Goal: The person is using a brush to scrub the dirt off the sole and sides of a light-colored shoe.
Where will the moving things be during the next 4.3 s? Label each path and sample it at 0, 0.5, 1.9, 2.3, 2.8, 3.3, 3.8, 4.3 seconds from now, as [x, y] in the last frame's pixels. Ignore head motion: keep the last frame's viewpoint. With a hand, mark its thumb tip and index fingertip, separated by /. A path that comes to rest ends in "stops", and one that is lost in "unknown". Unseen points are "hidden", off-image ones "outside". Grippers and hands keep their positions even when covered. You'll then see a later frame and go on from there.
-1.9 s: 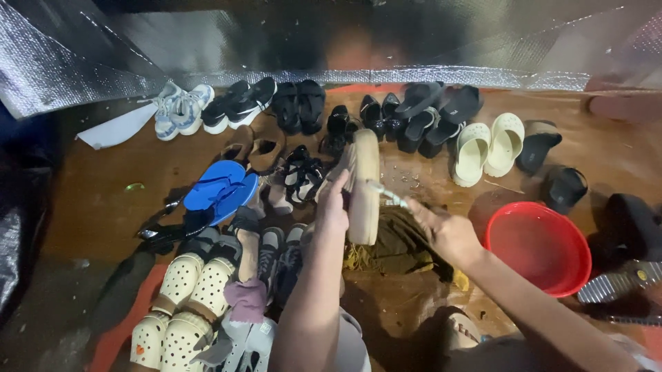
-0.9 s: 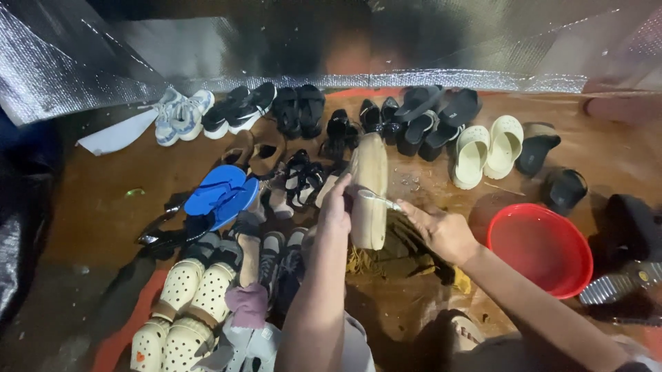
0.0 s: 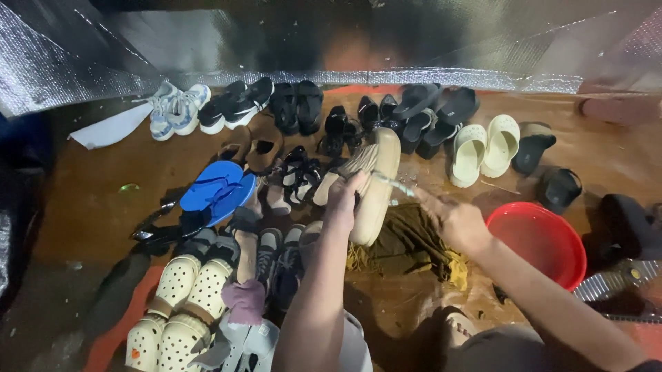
beige platform slide sandal: [374, 184] [378, 185] [366, 184] [375, 185] [371, 187] [364, 183] [361, 184] [372, 191]
white and green toothbrush: [399, 186] [414, 168] [405, 184] [414, 172] [406, 187] [386, 207] [398, 210] [400, 198]
left hand: [367, 172]/[365, 171] [374, 173]/[369, 180] [352, 169]/[352, 169] [361, 171]/[362, 172] [351, 166]/[353, 170] [341, 171]/[346, 171] [341, 169]/[343, 173] [355, 169]/[354, 180]
right hand: [423, 208]/[416, 190] [446, 198]/[433, 185] [428, 211]/[420, 191] [434, 206]/[427, 186] [428, 215]/[418, 192] [415, 224]/[399, 205] [430, 229]/[413, 210] [429, 224]/[415, 203]

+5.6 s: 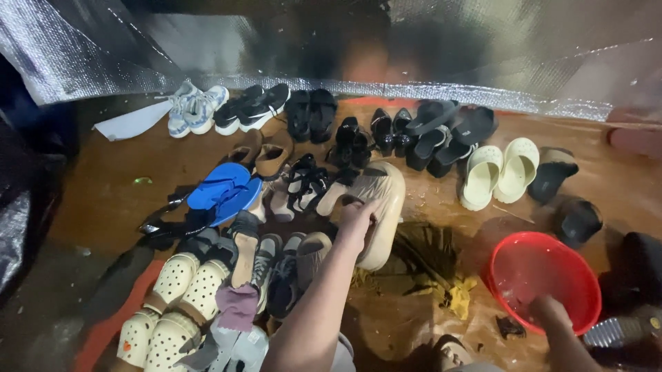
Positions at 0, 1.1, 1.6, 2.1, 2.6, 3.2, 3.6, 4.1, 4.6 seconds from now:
beige platform slide sandal: [381, 210] [393, 202] [390, 203] [393, 203] [392, 199] [393, 200] [390, 196] [397, 202] [398, 200]
white and green toothbrush: [524, 301] [414, 192] [421, 192] [417, 202] [422, 207] [424, 179] [417, 205] [434, 191] [433, 194]
left hand: [374, 199]/[375, 210] [379, 183]/[375, 192] [368, 181]/[368, 197] [372, 181]/[371, 195] [366, 179]/[364, 196] [367, 180]/[363, 197] [373, 179]/[370, 195] [385, 185]/[381, 200] [388, 184]/[387, 199]
right hand: [523, 307]/[538, 305] [430, 222]/[434, 215] [449, 229]/[443, 217] [448, 237]/[437, 218] [454, 238]/[442, 222] [450, 214]/[445, 206] [449, 233]/[440, 221] [455, 222]/[455, 218] [453, 230]/[448, 215]

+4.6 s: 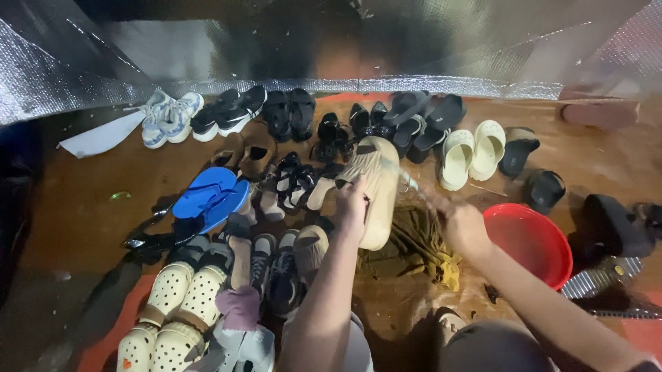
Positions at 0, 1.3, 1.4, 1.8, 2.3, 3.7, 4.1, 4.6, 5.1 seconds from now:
beige platform slide sandal: [376, 188] [367, 187] [366, 185] [361, 180] [357, 182] [394, 163] [409, 149] [400, 152] [381, 153]
white and green toothbrush: [408, 179] [385, 210] [384, 211] [391, 195] [387, 194] [435, 163] [447, 159] [433, 178] [499, 248]
left hand: [365, 174]/[366, 189] [351, 174]/[355, 187] [351, 174]/[356, 187] [345, 172]/[351, 187] [348, 173]/[356, 187] [356, 167]/[341, 160] [380, 167]/[396, 172] [388, 178]/[398, 174] [384, 183]/[380, 174]
right hand: [429, 210]/[423, 196] [416, 236]/[401, 218] [418, 237]/[403, 219] [421, 225]/[410, 207] [412, 228]/[401, 206] [419, 191]/[429, 194] [430, 188]/[438, 189] [430, 195]/[427, 193] [498, 258]/[503, 264]

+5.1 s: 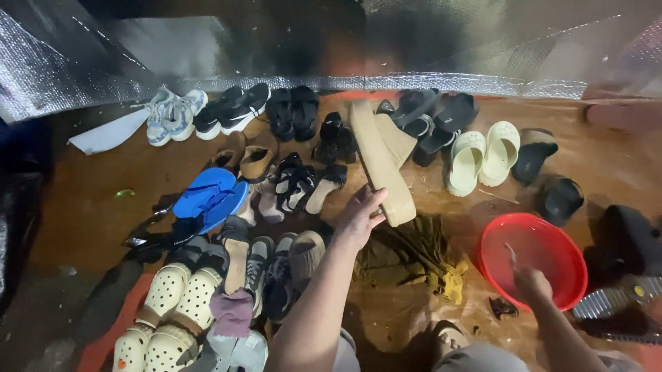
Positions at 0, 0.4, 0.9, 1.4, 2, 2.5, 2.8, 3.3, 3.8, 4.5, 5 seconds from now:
beige platform slide sandal: [384, 160] [386, 164] [384, 180] [385, 173] [380, 165] [385, 165] [385, 164] [390, 166] [395, 164] [374, 155] [342, 160]
white and green toothbrush: [514, 259] [512, 278] [433, 176] [398, 177] [395, 175] [397, 155] [395, 147] [394, 139] [401, 133] [383, 169] [383, 205]
left hand: [385, 193]/[383, 182] [382, 201]/[383, 193] [387, 195]/[378, 203] [388, 184]/[380, 194] [376, 183]/[370, 187] [388, 187]/[376, 189] [386, 188]/[369, 188] [392, 188]/[370, 187] [399, 186]/[384, 185] [375, 182]/[368, 183] [343, 161]/[347, 179]
right hand: [512, 271]/[517, 277] [517, 286]/[520, 293] [458, 212]/[453, 197] [432, 205]/[415, 188] [426, 205]/[415, 185] [425, 186]/[409, 163] [422, 181]/[407, 158] [416, 176]/[404, 148] [423, 169]/[414, 148] [415, 207]/[402, 184] [426, 252]/[405, 221]

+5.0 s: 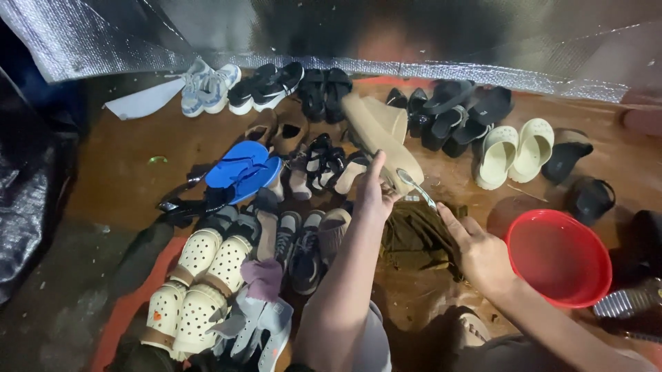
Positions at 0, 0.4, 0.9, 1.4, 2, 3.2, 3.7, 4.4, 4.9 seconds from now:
beige platform slide sandal: [383, 141] [390, 147] [384, 148] [384, 147] [398, 148] [397, 147] [390, 134] [358, 139] [351, 140]
white and green toothbrush: [419, 189] [415, 176] [423, 191] [431, 199] [428, 191] [433, 199] [431, 182] [435, 165] [432, 169]
left hand: [386, 141]/[384, 161] [382, 148]/[389, 165] [368, 152]/[384, 165] [375, 143]/[381, 168] [389, 145]/[391, 165] [396, 146]/[395, 167] [389, 141]/[391, 165] [392, 151]/[387, 157] [388, 151]/[380, 155]
right hand: [459, 238]/[442, 206] [454, 216]/[437, 183] [453, 215]/[441, 193] [463, 205]/[460, 192] [458, 199]/[464, 193] [459, 205]/[470, 204] [453, 200]/[462, 196] [444, 198]/[450, 194] [443, 197]/[451, 197]

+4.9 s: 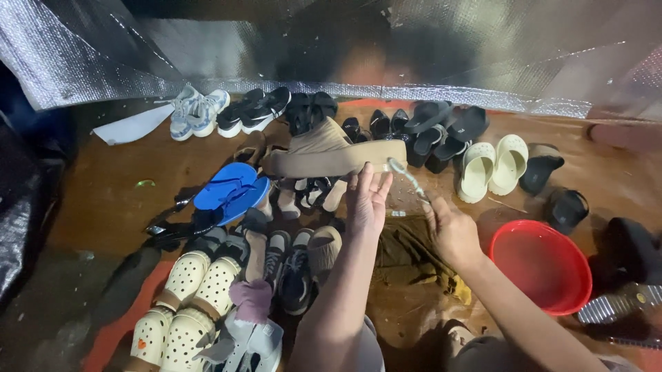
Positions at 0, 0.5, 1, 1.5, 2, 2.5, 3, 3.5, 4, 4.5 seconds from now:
beige platform slide sandal: [335, 155] [350, 153] [360, 150] [398, 150] [397, 162] [378, 163] [406, 176] [377, 168] [368, 166] [361, 164]
white and green toothbrush: [413, 181] [425, 172] [433, 166] [475, 167] [464, 173] [411, 184] [429, 177] [405, 170] [397, 205] [398, 214]
left hand: [370, 165]/[363, 169] [356, 159]/[365, 177] [362, 158]/[371, 178] [411, 176]/[401, 167] [400, 164]/[395, 166] [374, 145]/[371, 166] [404, 158]/[390, 179] [358, 162]/[365, 172] [351, 150]/[355, 170] [348, 152]/[347, 162]
right hand: [423, 208]/[431, 207] [430, 204]/[437, 211] [432, 198]/[435, 200] [447, 186]/[453, 177] [433, 192]/[451, 184] [438, 214]/[439, 208] [445, 207]/[451, 207] [439, 203]/[438, 202] [433, 239]/[432, 232] [431, 252]/[430, 245]

